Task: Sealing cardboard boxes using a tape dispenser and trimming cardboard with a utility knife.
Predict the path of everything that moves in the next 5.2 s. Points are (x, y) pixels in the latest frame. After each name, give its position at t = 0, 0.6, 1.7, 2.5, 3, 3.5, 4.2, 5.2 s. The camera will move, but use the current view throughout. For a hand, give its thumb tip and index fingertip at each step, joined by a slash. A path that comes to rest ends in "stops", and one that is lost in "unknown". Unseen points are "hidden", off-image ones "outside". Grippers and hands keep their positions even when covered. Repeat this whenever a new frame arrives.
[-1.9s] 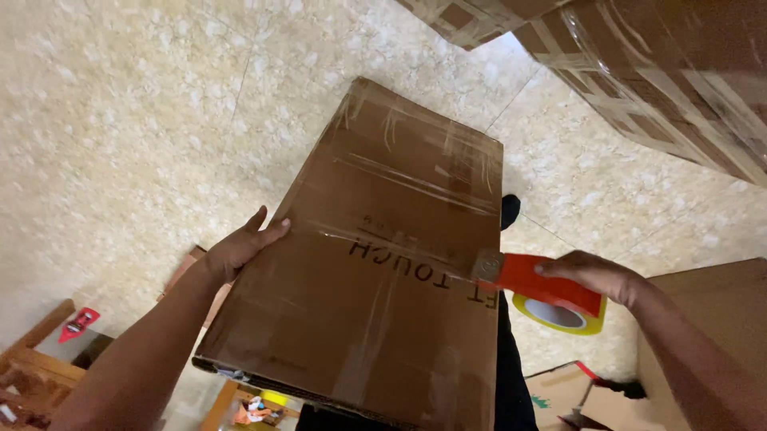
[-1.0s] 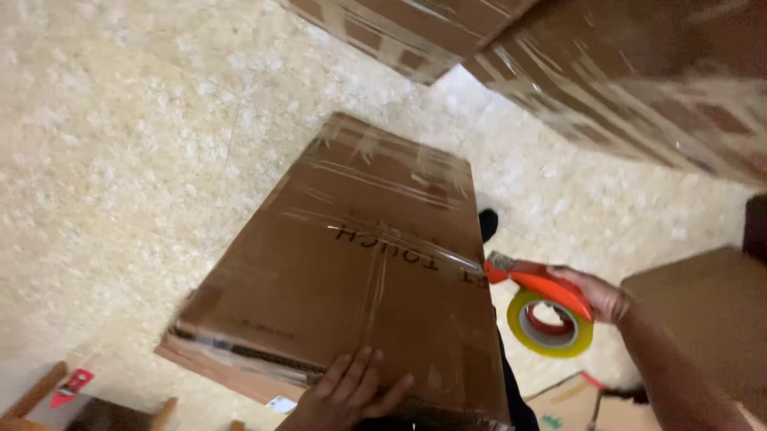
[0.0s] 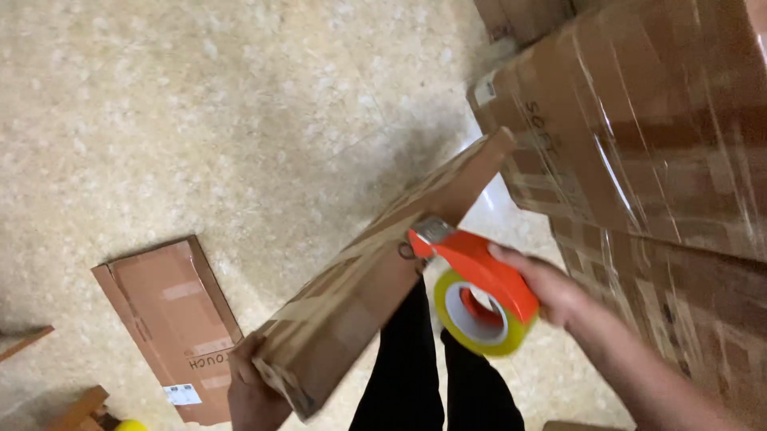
flat taped cardboard box with handling symbols: (372, 275) (336, 188) (402, 178) (423, 187) (399, 201) (451, 137) outside outside
orange tape dispenser with yellow roll: (479, 287) (456, 153) (479, 324) (481, 315) hidden hidden outside outside
left hand: (297, 368)/(252, 337) (303, 235)/(214, 200) (289, 157)/(203, 169) (353, 139)/(260, 164) (428, 154)/(329, 121) (447, 105)/(434, 92) outside outside
right hand: (497, 248)/(475, 257) (462, 105)/(430, 119) (483, 314)/(464, 328) (464, 302)/(475, 316) unknown

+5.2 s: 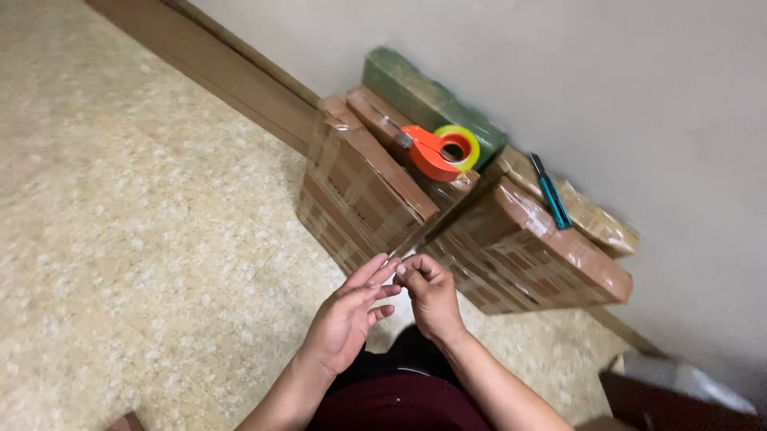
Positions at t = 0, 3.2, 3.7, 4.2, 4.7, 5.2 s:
open-ended cardboard box with white contents: (125, 424) hidden (290, 354) (399, 259) (390, 248) (382, 236)
teal utility knife: (551, 195) (551, 195) (551, 195) (551, 195) (551, 195) (608, 68)

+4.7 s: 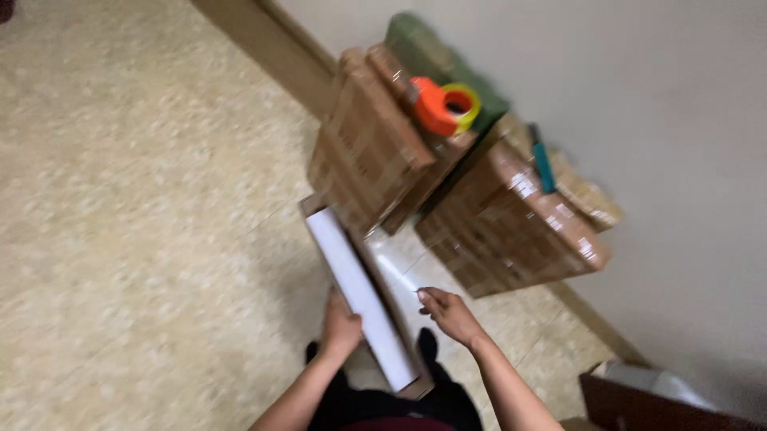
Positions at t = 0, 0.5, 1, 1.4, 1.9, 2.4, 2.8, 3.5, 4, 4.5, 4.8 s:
open-ended cardboard box with white contents: (363, 299) (359, 284) (371, 256) (354, 257) (360, 251) (357, 255) (361, 253) (365, 252) (386, 258) stops
teal utility knife: (542, 162) (527, 146) (537, 211) (481, 329) (454, 360) (448, 356) (438, 349) (435, 345) (468, 394) (443, 393) (436, 382)
left hand: (353, 312)/(342, 282) (384, 345)/(363, 338) (409, 334)/(403, 318) (411, 354)/(415, 338) (419, 354)/(416, 338) (414, 353)/(415, 344) (414, 353)/(414, 340) (410, 356)/(411, 345) (411, 339)/(414, 334) stops
right hand: (424, 294)/(423, 287) (519, 173)/(528, 161) (529, 243)/(531, 227) (496, 360)/(497, 354) (479, 390)/(490, 380) (471, 386)/(484, 378) (458, 377)/(469, 372) (441, 367)/(451, 359) (468, 427)/(484, 426) (437, 411)/(453, 416) (431, 399)/(446, 401)

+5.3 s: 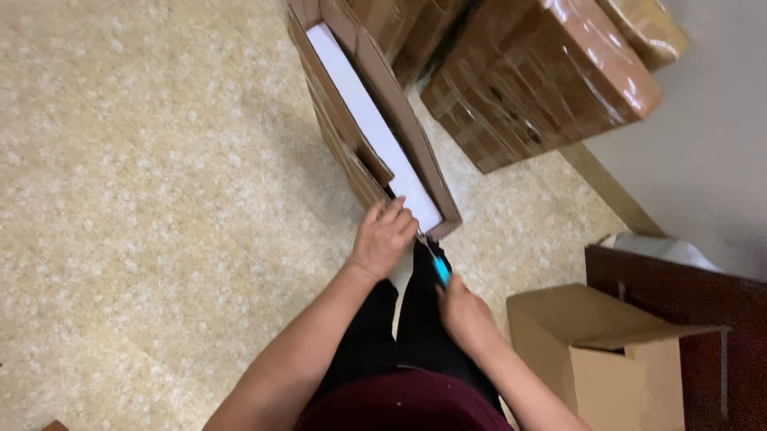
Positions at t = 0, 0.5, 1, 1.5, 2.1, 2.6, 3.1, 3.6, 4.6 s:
open-ended cardboard box with white contents: (372, 126) (364, 154) (373, 160) (369, 157) (371, 153) (361, 147) stops
teal utility knife: (440, 269) (457, 175) (325, 77) (317, 82) (308, 77) (344, 73) (336, 72) (328, 66) (330, 76)
left hand: (408, 229)/(411, 222) (326, 112)/(292, 101) (309, 103)/(304, 90) (313, 104)/(306, 93) (314, 106)/(303, 95) (307, 76)/(269, 44) (294, 68)/(290, 38) stops
right hand: (444, 290)/(457, 290) (453, 196)/(462, 190) (331, 98)/(348, 94) (329, 100)/(341, 96) (316, 98)/(328, 82) (342, 98)/(360, 94) (335, 94)/(352, 89) (333, 90)/(346, 82) (334, 101)/(345, 90)

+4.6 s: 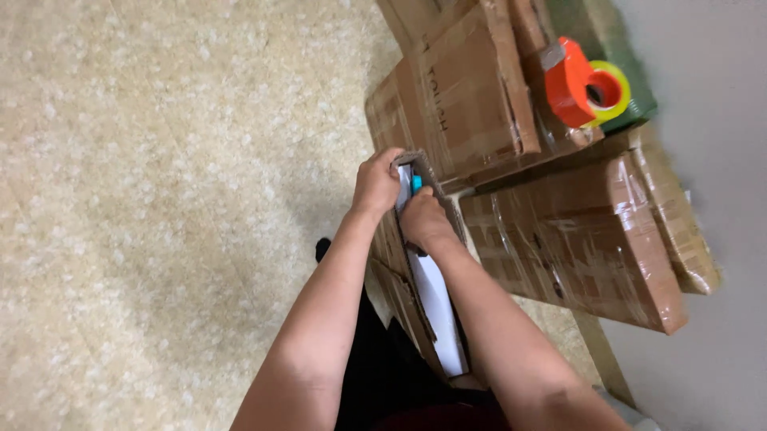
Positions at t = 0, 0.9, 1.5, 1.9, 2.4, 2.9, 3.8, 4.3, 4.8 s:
open-ended cardboard box with white contents: (425, 273) (426, 283) (414, 276) (416, 286) (411, 298) (414, 298) (437, 296) (432, 289) (433, 275)
teal utility knife: (416, 184) (513, 298) (502, 375) (516, 377) (496, 377) (491, 343) (513, 336) (509, 326) (543, 333)
left hand: (389, 168)/(401, 149) (400, 177)/(405, 165) (391, 202)/(385, 181) (401, 213)/(401, 186) (397, 220)/(409, 195) (397, 220)/(406, 201) (432, 199)/(433, 186) (414, 214)/(411, 172) (425, 215)/(418, 177)
right hand: (410, 209)/(423, 200) (489, 322)/(504, 319) (450, 414)/(468, 375) (442, 375)/(461, 363) (446, 392)/(467, 369) (457, 368)/(456, 341) (453, 383)/(472, 346) (472, 369)/(471, 344) (470, 348)/(482, 327)

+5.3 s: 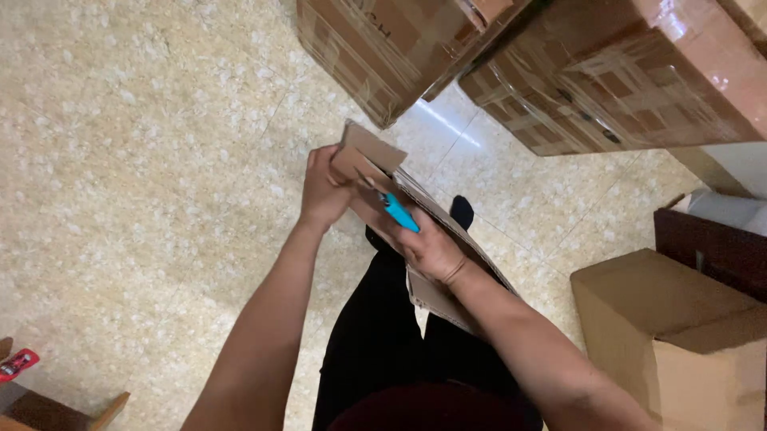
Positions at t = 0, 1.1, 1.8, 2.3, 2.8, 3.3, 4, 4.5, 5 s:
open-ended cardboard box with white contents: (417, 227) (421, 238) (404, 223) (409, 223) (413, 218) (419, 215) (422, 232) (434, 235) (433, 238)
teal utility knife: (399, 213) (553, 287) (526, 275) (748, 4) stops
left hand: (367, 183)/(342, 146) (364, 184)/(336, 153) (432, 250)/(405, 226) (427, 246)/(399, 222) (431, 243)/(398, 227) (460, 235)/(460, 220) (430, 228)/(409, 204) (392, 189)/(370, 160) (372, 163)/(347, 149)
right hand: (401, 242)/(386, 234) (495, 307)/(523, 296) (491, 302)/(509, 293) (703, 64)/(729, 18) (493, 226)/(484, 184) (489, 256)/(475, 236) (452, 260)/(451, 232) (375, 137)/(377, 135) (380, 148)/(385, 145)

